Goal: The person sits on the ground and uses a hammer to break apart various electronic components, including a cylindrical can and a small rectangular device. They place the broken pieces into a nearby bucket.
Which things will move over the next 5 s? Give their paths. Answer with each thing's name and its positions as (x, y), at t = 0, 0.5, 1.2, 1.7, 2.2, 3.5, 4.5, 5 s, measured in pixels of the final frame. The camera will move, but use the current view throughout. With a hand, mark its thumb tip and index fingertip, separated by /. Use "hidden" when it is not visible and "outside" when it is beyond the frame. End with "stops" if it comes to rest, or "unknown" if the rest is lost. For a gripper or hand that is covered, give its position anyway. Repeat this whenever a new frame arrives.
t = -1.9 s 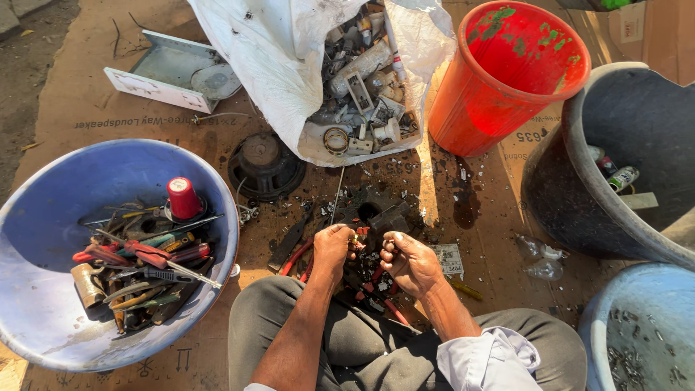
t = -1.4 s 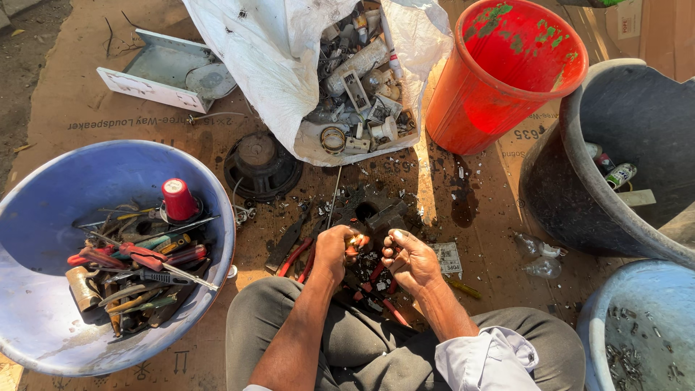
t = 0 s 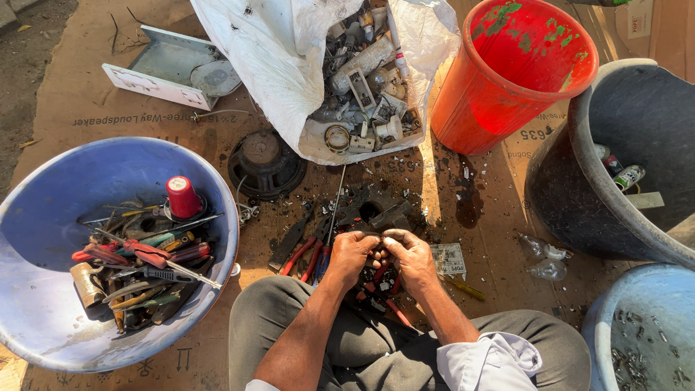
hammer: (394, 222) (394, 222) (394, 222) (404, 243) (378, 231) (373, 241) (393, 244) (393, 243)
small brass and plastic component: (379, 243) (380, 241) (351, 230) (348, 224) (347, 227) (336, 238) (347, 228) (349, 224)
left hand: (376, 237)/(380, 240) (380, 239)/(385, 243) (343, 231)/(344, 217) (344, 233)/(345, 218) (341, 238)/(339, 231) (320, 221)/(320, 226) (342, 227)/(340, 229) (345, 235)/(347, 244)
right hand: (389, 241)/(385, 235) (387, 246)/(383, 238) (505, 292)/(516, 274) (399, 259)/(403, 262) (377, 251)/(383, 254) (378, 256)/(385, 265) (383, 257)/(391, 268) (383, 259)/(391, 268)

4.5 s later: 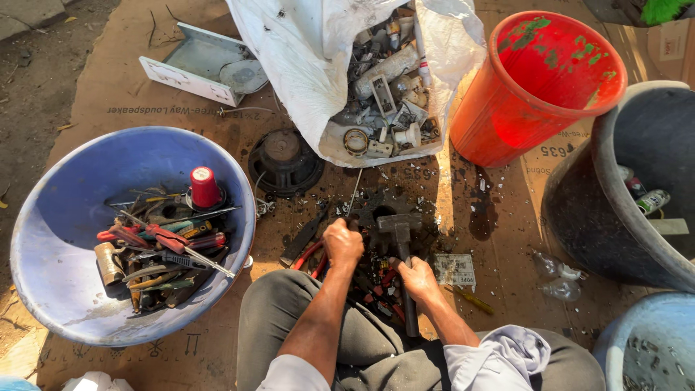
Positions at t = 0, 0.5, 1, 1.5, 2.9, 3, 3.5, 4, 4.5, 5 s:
hammer: (403, 244) (403, 244) (404, 245) (404, 245) (390, 237) (396, 233) (391, 231) (399, 231) (396, 228) (396, 233)
small brass and plastic component: (358, 228) (360, 224) (407, 262) hidden (359, 229) stops
left hand: (354, 227)/(351, 228) (356, 234)/(357, 244) (398, 254)/(396, 247) (378, 273)/(377, 271) (352, 234)/(351, 232) (353, 235)/(352, 232) (353, 233)/(351, 232) (354, 234)/(352, 230) (353, 232)/(352, 227) (346, 223)/(349, 223)
right hand: (392, 258)/(400, 270) (392, 261)/(399, 271) (419, 248)/(402, 254) (664, 361)/outside (395, 265)/(402, 241) (397, 264)/(409, 242) (395, 264)/(407, 244) (404, 265)/(412, 244) (400, 254)/(410, 237) (397, 262)/(402, 248)

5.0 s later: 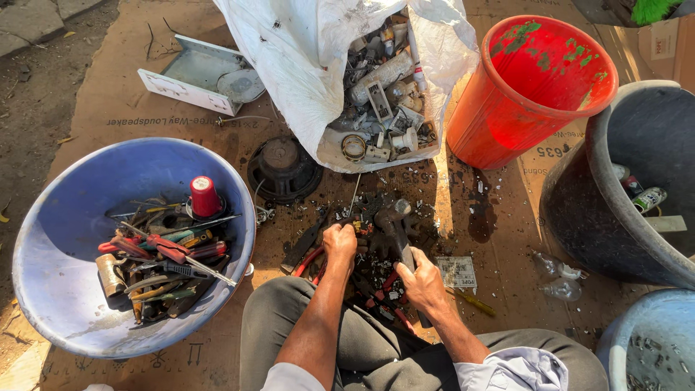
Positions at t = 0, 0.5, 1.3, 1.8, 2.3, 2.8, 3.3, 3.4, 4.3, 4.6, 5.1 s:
hammer: (399, 237) (399, 236) (387, 237) (386, 238) (386, 235) (405, 236) (415, 242) (415, 242) (401, 250) (408, 249) (409, 245)
small brass and plastic component: (362, 228) (362, 230) (358, 230) (359, 232) (361, 234) (366, 222) (410, 251) (420, 247) hidden hidden hidden
small rectangular black and white switch: (377, 154) (377, 154) (377, 154) (377, 154) (377, 154) (377, 154) (377, 154) (377, 154) (377, 154) (385, 144) (390, 134)
left hand: (349, 227)/(352, 227) (348, 235)/(348, 236) (350, 233)/(346, 238) (350, 236)/(346, 239) (350, 237)/(347, 241) (359, 222)/(361, 222) (401, 244)/(406, 246) (389, 233)/(395, 235) (350, 208)/(346, 203) (395, 154)/(391, 151) (380, 134)/(376, 126)
right hand: (400, 265)/(405, 251) (400, 263)/(406, 244) (398, 267)/(408, 247) (399, 265)/(409, 255) (400, 261)/(404, 252) (399, 262)/(401, 264) (418, 252)/(413, 245) (426, 246)/(418, 243) (397, 278)/(400, 281) (402, 282)/(408, 285) (405, 278)/(408, 281)

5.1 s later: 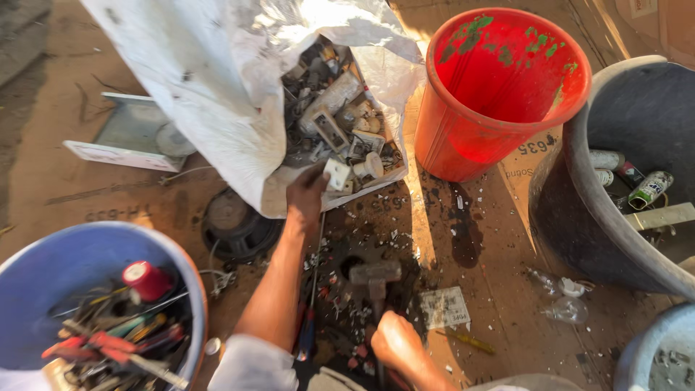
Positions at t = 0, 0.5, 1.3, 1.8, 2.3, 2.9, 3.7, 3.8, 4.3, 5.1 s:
hammer: (378, 293) (378, 285) (364, 287) (364, 287) (364, 287) (364, 287) (364, 287) (364, 287) (376, 290) (359, 298)
small rectangular black and white switch: (337, 174) (312, 344) (333, 326) (344, 322) (344, 320) (345, 318) (339, 310) (337, 310) (322, 288) (329, 275)
left hand: (328, 173)/(325, 162) (287, 291)/(325, 304) (296, 276)/(344, 286) (338, 297)/(352, 294) (339, 293)/(350, 296) (336, 290)/(346, 294) (336, 288)/(338, 286) (348, 300)/(347, 285) (321, 291)/(308, 253) (323, 287)/(316, 259)
right hand: (380, 328)/(386, 328) (377, 314)/(382, 311) (338, 348)/(349, 311) (348, 333)/(358, 315) (348, 331)/(356, 313) (349, 330)/(355, 311) (350, 327)/(351, 313) (352, 328)/(351, 314) (367, 313)/(378, 311) (362, 327)/(372, 312)

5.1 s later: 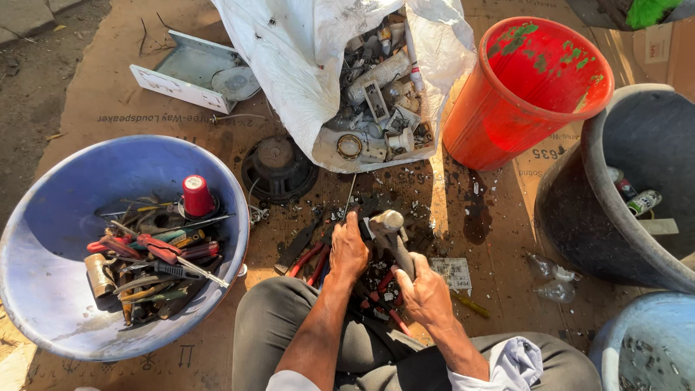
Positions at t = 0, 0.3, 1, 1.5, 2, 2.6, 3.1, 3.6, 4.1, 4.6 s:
hammer: (396, 244) (399, 244) (420, 232) (410, 240) (410, 234) (423, 237) (408, 229) (434, 255) (420, 317) (420, 317)
small rectangular black and white switch: (366, 228) (367, 231) (370, 231) (370, 231) (368, 228) (369, 230) (370, 227) (366, 227) (394, 254) (382, 264)
left hand: (354, 242)/(351, 216) (356, 245)/(353, 215) (357, 243)/(352, 213) (358, 245)/(352, 216) (356, 242)/(349, 212) (359, 244)/(352, 216) (357, 244)/(349, 217) (365, 244)/(361, 221) (384, 263)/(395, 237) (372, 238)/(384, 251)
right hand: (396, 270)/(404, 261) (397, 266)/(405, 256) (412, 263)/(417, 256) (404, 265)/(410, 261) (408, 263)/(413, 255) (419, 262)/(424, 253) (407, 253)/(414, 249) (421, 262)/(423, 268) (403, 275)/(417, 241) (414, 261)/(406, 246)

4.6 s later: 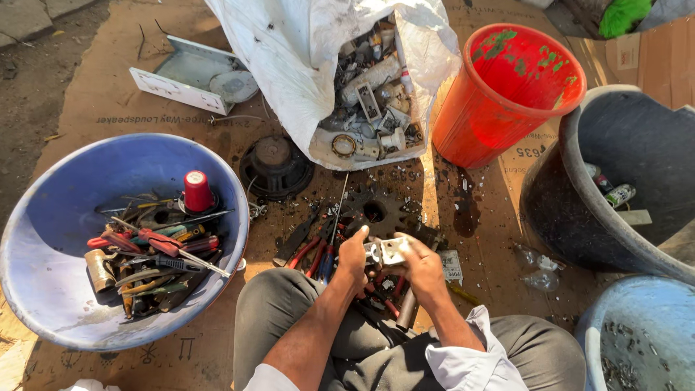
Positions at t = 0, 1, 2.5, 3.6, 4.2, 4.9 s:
small rectangular black and white switch: (375, 253) (385, 246) (371, 242) (389, 234) (399, 241) (394, 235)
left hand: (364, 229)/(376, 241) (377, 233)/(385, 227) (366, 218)/(382, 219) (362, 216)/(384, 218) (390, 231)/(399, 228) (372, 224)/(390, 221)
right hand: (405, 249)/(397, 236) (458, 341)/(463, 302) (486, 348)/(476, 342) (386, 251)/(405, 229) (405, 241)/(411, 236) (395, 252)/(408, 231)

